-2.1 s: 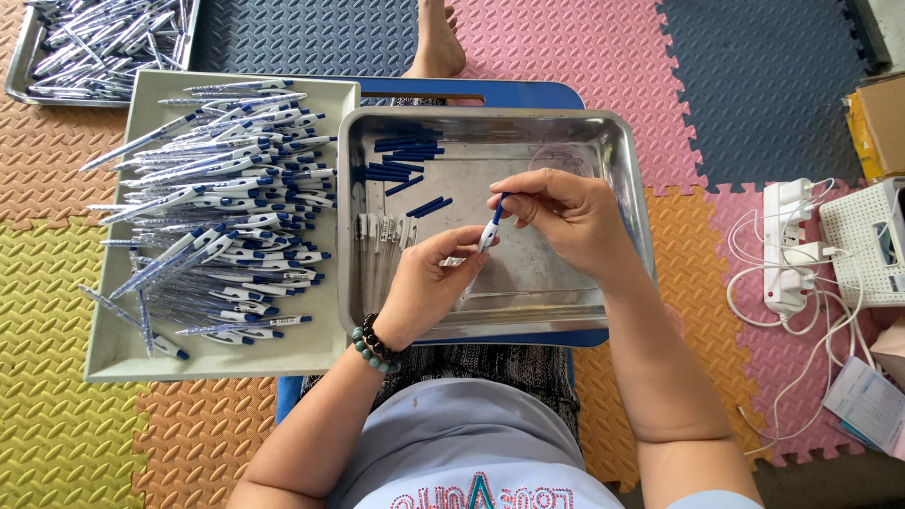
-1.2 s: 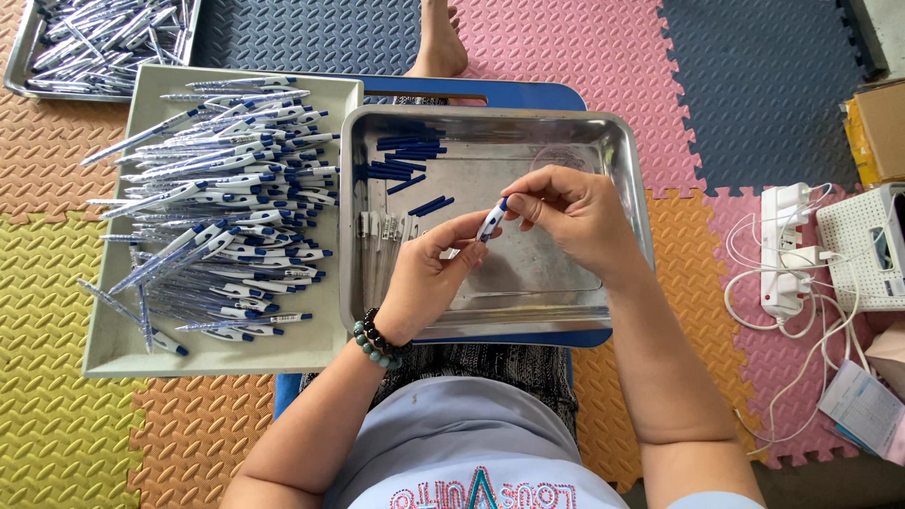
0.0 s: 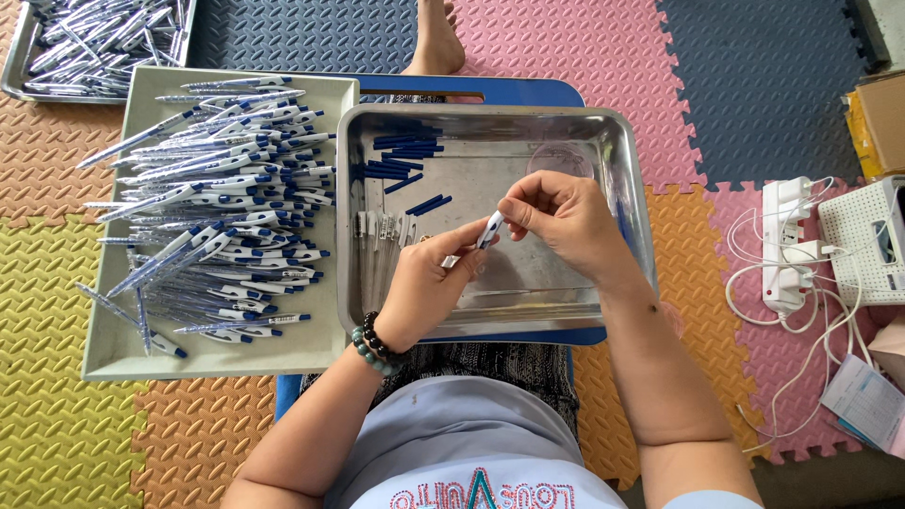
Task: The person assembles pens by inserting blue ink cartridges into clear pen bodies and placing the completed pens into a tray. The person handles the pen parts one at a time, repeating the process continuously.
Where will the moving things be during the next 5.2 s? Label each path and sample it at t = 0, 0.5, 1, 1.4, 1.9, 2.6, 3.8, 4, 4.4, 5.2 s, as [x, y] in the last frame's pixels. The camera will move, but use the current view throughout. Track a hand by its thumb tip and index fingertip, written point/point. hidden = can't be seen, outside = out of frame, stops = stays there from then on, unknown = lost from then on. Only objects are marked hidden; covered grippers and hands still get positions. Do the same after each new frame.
clear pen body with white clip: [484, 242] [481, 261] [486, 262] [487, 258] [489, 262] [491, 263] stops
left hand: [479, 255]/[488, 221] [484, 261]/[491, 223] [485, 274]/[491, 226] [485, 272]/[493, 225] [485, 273]/[494, 226] [492, 274]/[500, 224] stops
right hand: [499, 202]/[506, 208] [501, 207]/[507, 210] [502, 207]/[511, 215] [501, 202]/[516, 213] [506, 199]/[523, 214] [514, 204]/[518, 208] [509, 214]/[511, 189] [509, 218]/[511, 193] [510, 217]/[516, 191] [514, 223]/[522, 212]

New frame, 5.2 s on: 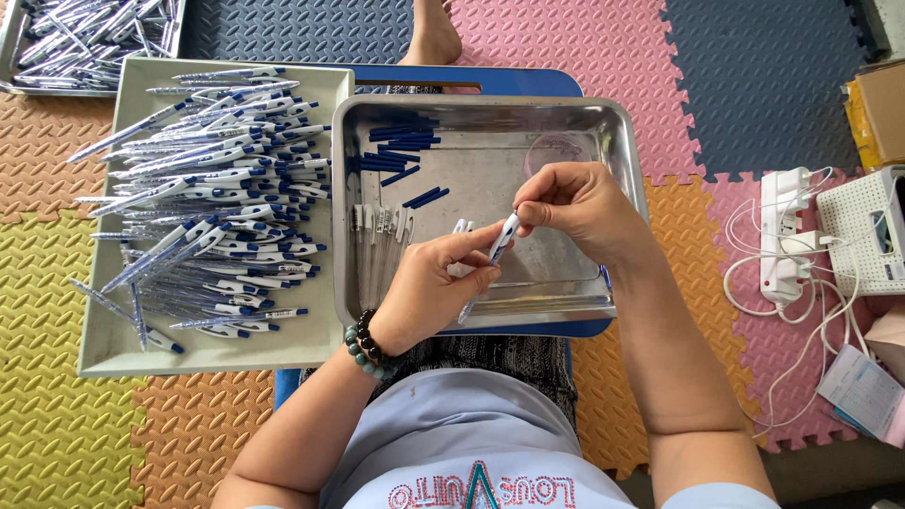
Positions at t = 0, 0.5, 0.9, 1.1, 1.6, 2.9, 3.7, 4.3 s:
clear pen body with white clip: [493, 259] [494, 256] [351, 181] hidden hidden hidden hidden hidden
clear pen body with white clip: hidden hidden [436, 263] [436, 263] [436, 263] [457, 237] [477, 233] [482, 238]
left hand: [491, 273]/[497, 224] [498, 271]/[500, 216] [337, 208]/[358, 188] [186, 195]/[214, 178] [303, 181]/[316, 177] [459, 251]/[464, 219] [482, 244]/[486, 218] [482, 249]/[487, 224]
right hand: [512, 214]/[520, 203] [509, 192]/[514, 189] [511, 191]/[512, 177] [523, 191]/[523, 183] [556, 187]/[558, 178] [553, 176]/[555, 170] [497, 194]/[510, 184] [594, 227]/[600, 226]

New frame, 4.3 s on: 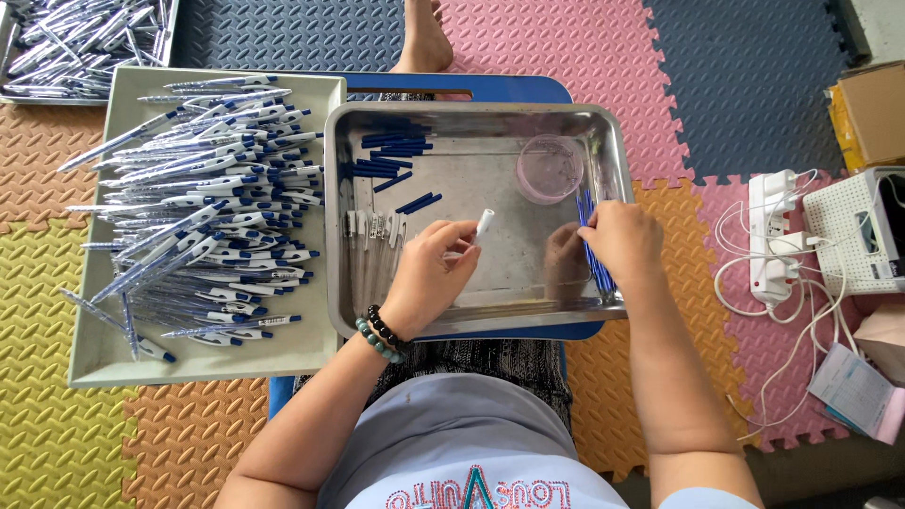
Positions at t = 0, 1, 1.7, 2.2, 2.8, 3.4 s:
clear pen body with white clip: [474, 243] [447, 250] [370, 214] [409, 238] [433, 247] [465, 250]
thin blue ink cartridge: [595, 247] [503, 197] hidden hidden hidden hidden
dark blue pen plunger: [423, 205] [423, 205] [419, 203] [467, 188] [478, 208] [489, 190]
left hand: [475, 254]/[479, 229] [458, 257]/[466, 234] [379, 230]/[373, 190] [415, 243]/[430, 209] [436, 249]/[457, 217] [472, 259]/[479, 221]
right hand: [585, 230]/[591, 229] [523, 174]/[527, 166] [430, 209]/[429, 196] [484, 189]/[479, 184] [484, 197]/[481, 195] [484, 189]/[484, 163]

